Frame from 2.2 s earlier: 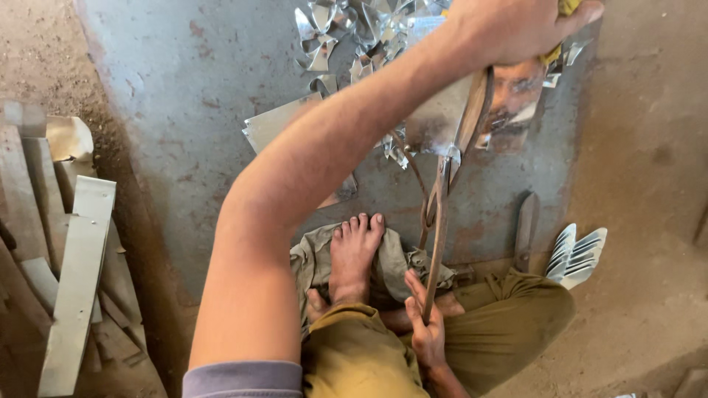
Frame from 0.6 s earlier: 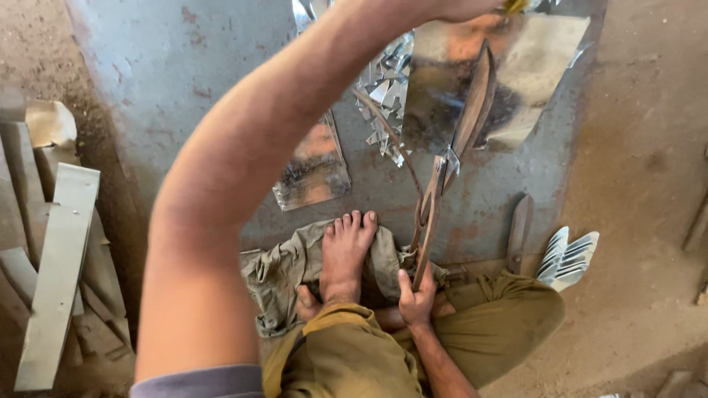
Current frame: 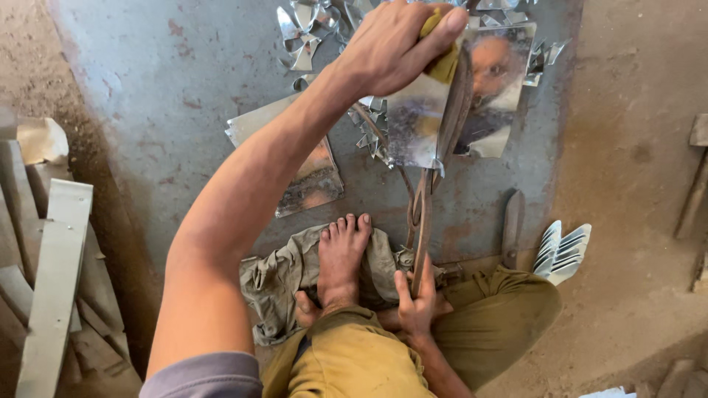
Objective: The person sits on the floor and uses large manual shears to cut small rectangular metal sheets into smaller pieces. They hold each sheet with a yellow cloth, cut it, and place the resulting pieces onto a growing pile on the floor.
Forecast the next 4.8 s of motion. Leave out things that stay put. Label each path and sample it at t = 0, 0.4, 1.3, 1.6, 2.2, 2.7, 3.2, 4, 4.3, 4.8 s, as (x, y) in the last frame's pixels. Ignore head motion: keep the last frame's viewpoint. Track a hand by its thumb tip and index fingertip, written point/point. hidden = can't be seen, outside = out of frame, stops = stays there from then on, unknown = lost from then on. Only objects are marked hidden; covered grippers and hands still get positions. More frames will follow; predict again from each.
shiny notched metal sheet: (459, 97) (429, 78) (433, 115) (430, 114) (422, 119) (416, 90) (281, 146) (278, 167) stops
yellow cloth: (442, 50) (386, 95) (409, 163) (409, 162) (401, 163) (371, 117) (245, 163) (232, 167) stops
large rusty metal shears: (433, 166) (431, 166) (441, 163) (440, 167) (433, 157) (436, 162) (426, 166) (432, 185) (434, 200) (422, 178)
left hand: (450, 27)/(441, 35) (386, 71)/(398, 81) (394, 148)/(410, 149) (394, 149)/(410, 147) (390, 147)/(408, 149) (365, 95)/(379, 107) (245, 142)/(241, 156) (418, 179)/(428, 185) (419, 213)/(424, 212) (399, 209)/(409, 212)
right hand: (401, 276)/(424, 252) (399, 271)/(415, 246) (399, 262)/(415, 234) (395, 261)/(415, 230) (398, 258)/(408, 234) (399, 305)/(413, 299) (405, 253)/(443, 224) (422, 206)/(425, 181) (427, 229)/(434, 203) (409, 213)/(440, 184)

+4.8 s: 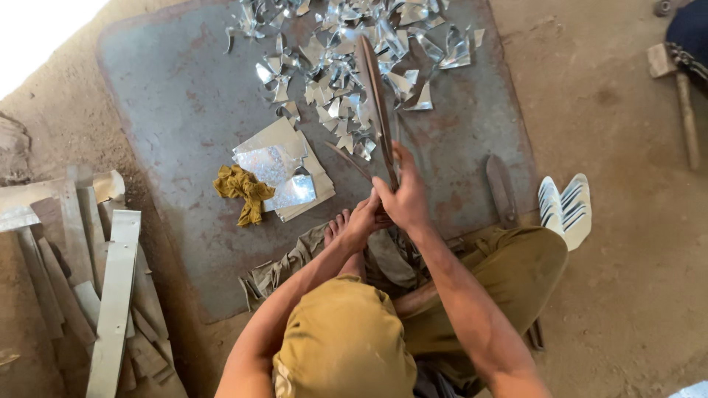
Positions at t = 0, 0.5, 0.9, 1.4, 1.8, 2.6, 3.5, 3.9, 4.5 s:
shiny notched metal sheet: (274, 178) (274, 178) (274, 178) (275, 178) (299, 190) (316, 61) (373, 88) (376, 89) (393, 71)
yellow cloth: (243, 191) (243, 191) (243, 188) (248, 193) (272, 212) (306, 107) (344, 112) (348, 104) (364, 86)
large rusty metal shears: (387, 153) (392, 154) (388, 150) (388, 150) (388, 150) (388, 150) (399, 153) (401, 146) (409, 153)
left hand: (382, 190)/(394, 194) (271, 203)/(260, 196) (259, 188)/(222, 186) (251, 194)/(239, 191) (258, 217)/(262, 196) (271, 78)/(278, 74) (327, 75)/(331, 61) (340, 66)/(338, 44) (353, 54)/(358, 37)
right hand: (379, 180)/(396, 147) (387, 196)/(406, 169) (380, 197)/(399, 177) (293, 180)/(300, 180) (334, 204)/(331, 201) (395, 246)/(422, 217) (407, 293)/(408, 284) (418, 296)/(417, 288) (435, 306)/(431, 303)

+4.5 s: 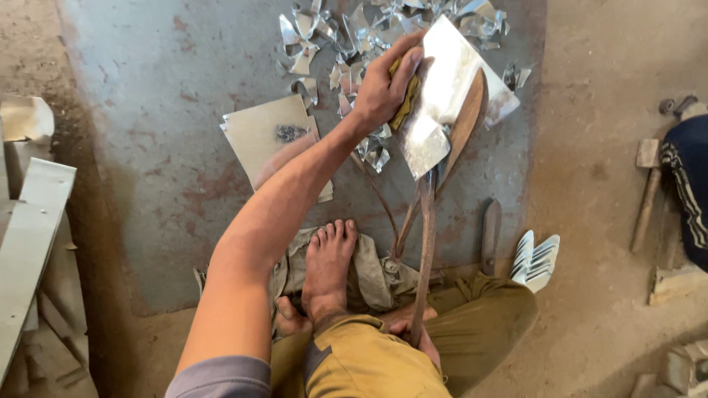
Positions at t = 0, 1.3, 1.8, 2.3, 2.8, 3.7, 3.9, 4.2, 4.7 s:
shiny notched metal sheet: (448, 94) (402, 153) (411, 149) (402, 153) (398, 152) (408, 146) (406, 150) (409, 150) (403, 152)
yellow cloth: (405, 94) (372, 167) (375, 161) (373, 166) (370, 168) (379, 158) (377, 161) (380, 162) (239, 246)
large rusty metal shears: (430, 185) (424, 203) (431, 198) (424, 201) (418, 202) (434, 213) (431, 210) (425, 206) (422, 204)
left hand: (414, 58)/(423, 39) (368, 134)/(365, 118) (373, 124)/(371, 106) (366, 130)/(360, 110) (363, 131)/(360, 111) (376, 119)/(370, 103) (373, 122)/(368, 104) (375, 119)/(370, 99) (211, 198)/(210, 187)
right hand: (403, 335)/(398, 328) (387, 315)/(387, 294) (395, 309)/(391, 285) (377, 303)/(384, 271) (374, 308)/(391, 280) (403, 335)/(389, 306) (399, 320)/(396, 290) (387, 306)/(382, 285) (377, 295)/(388, 258)

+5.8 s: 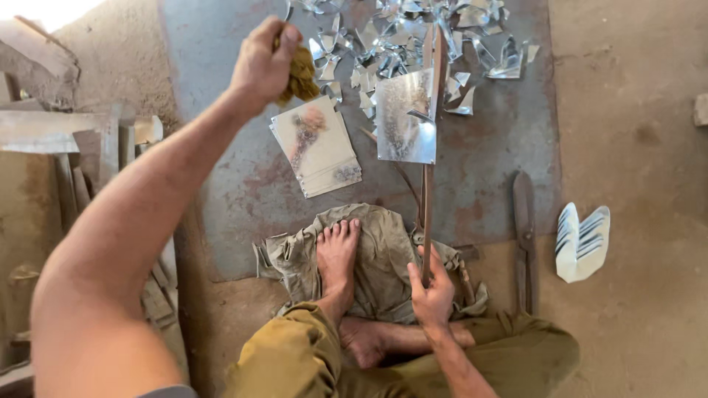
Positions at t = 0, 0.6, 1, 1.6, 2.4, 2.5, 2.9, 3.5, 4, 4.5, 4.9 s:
shiny notched metal sheet: (405, 116) (405, 114) (407, 115) (409, 113) (400, 117) (399, 116) (397, 99) (392, 80) (397, 83) (403, 68) (404, 68)
yellow cloth: (299, 73) (382, 154) (389, 169) hidden hidden hidden hidden hidden hidden hidden (381, 78)
large rusty metal shears: (429, 149) (432, 154) (435, 164) (434, 166) (432, 169) (431, 169) (432, 159) (436, 159) (435, 155) stops
left hand: (294, 31)/(295, 38) (373, 110)/(386, 115) (379, 101)/(386, 105) (386, 97)/(392, 100) (370, 110)/(373, 110) (368, 106)/(371, 109) (369, 85)/(371, 82) (379, 63)/(376, 59) (393, 56)/(383, 58) (415, 39)/(409, 27) (410, 25)/(406, 0)
right hand: (411, 265)/(423, 247) (413, 267)/(423, 251) (417, 277)/(418, 262) (428, 277)/(421, 265) (408, 266)/(405, 263) (407, 264)/(405, 260) (413, 263)/(413, 252) (414, 261)/(409, 254) (409, 268)/(407, 256) (416, 267)/(410, 254) (417, 266)/(411, 255)

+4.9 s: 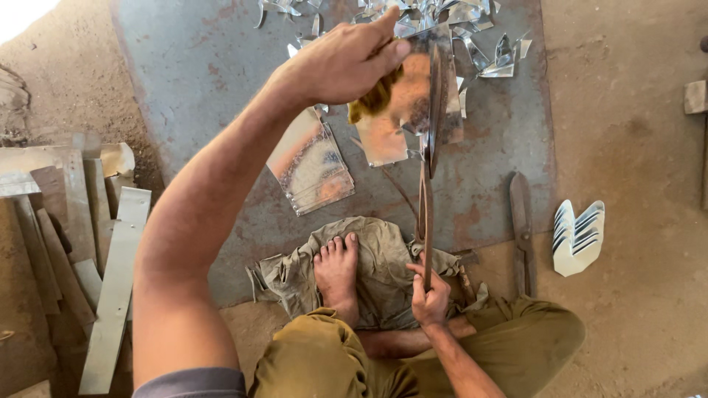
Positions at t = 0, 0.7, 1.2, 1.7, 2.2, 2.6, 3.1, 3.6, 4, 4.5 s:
shiny notched metal sheet: (404, 97) (408, 104) (407, 121) (414, 138) (411, 132) (409, 126) (407, 138) (407, 143) (425, 170) (416, 163)
yellow cloth: (374, 97) (375, 109) (376, 140) (392, 163) (383, 156) (381, 154) (376, 162) (376, 165) (420, 207) (414, 210)
large rusty metal shears: (426, 158) (430, 164) (435, 165) (438, 173) (440, 171) (440, 169) (436, 164) (434, 165) (435, 168) (429, 168)
left hand: (405, 41)/(397, 10) (412, 54)/(398, 61) (395, 72)/(395, 87) (385, 102)/(393, 109) (383, 95)/(382, 107) (379, 93)/(382, 98) (381, 100)/(385, 107) (379, 108)/(381, 116) (396, 159)/(409, 180) (394, 159)/(407, 177)
right hand: (418, 277)/(411, 266) (415, 279)/(416, 265) (420, 289)/(415, 272) (414, 281)/(413, 267) (414, 279)/(412, 265) (419, 267)/(415, 259) (418, 289)/(412, 275) (414, 287)/(414, 270) (409, 280)/(415, 260) (409, 273)/(423, 249)

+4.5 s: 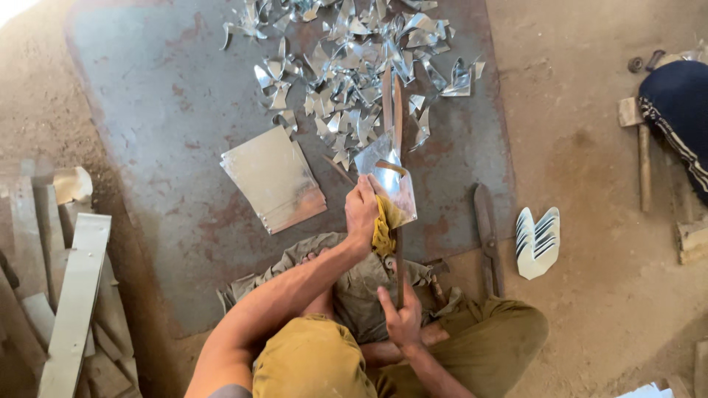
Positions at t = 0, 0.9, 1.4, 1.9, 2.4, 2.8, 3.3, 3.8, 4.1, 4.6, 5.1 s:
shiny notched metal sheet: (385, 179) (379, 182) (379, 181) (366, 173) (365, 174) (357, 161) (347, 136) (339, 131) stops
yellow cloth: (385, 224) (352, 213) (352, 216) (339, 208) (334, 209) (316, 191) (301, 137) (307, 191) (321, 191) (312, 189) (328, 184)
large rusty metal shears: (397, 182) (410, 193) (412, 188) (407, 185) (406, 186) (403, 184) (403, 177) (398, 170) stops
left hand: (363, 175)/(376, 192) (341, 159)/(340, 143) (341, 162)/(339, 148) (337, 156)/(325, 137) (336, 152)/(327, 132) (334, 134)/(328, 108) (327, 79)/(327, 65) (266, 160)/(291, 156) (330, 179)/(306, 151) (309, 181)/(274, 138) (324, 169)/(306, 156)
right hand: (383, 286)/(395, 262) (410, 342)/(407, 314) (397, 312)/(387, 299) (390, 294)/(394, 273) (387, 302)/(418, 273) (394, 301)/(424, 275) (393, 289)/(421, 264) (392, 290)/(423, 265) (392, 288)/(421, 264) (392, 289)/(408, 270) (391, 289)/(408, 268)

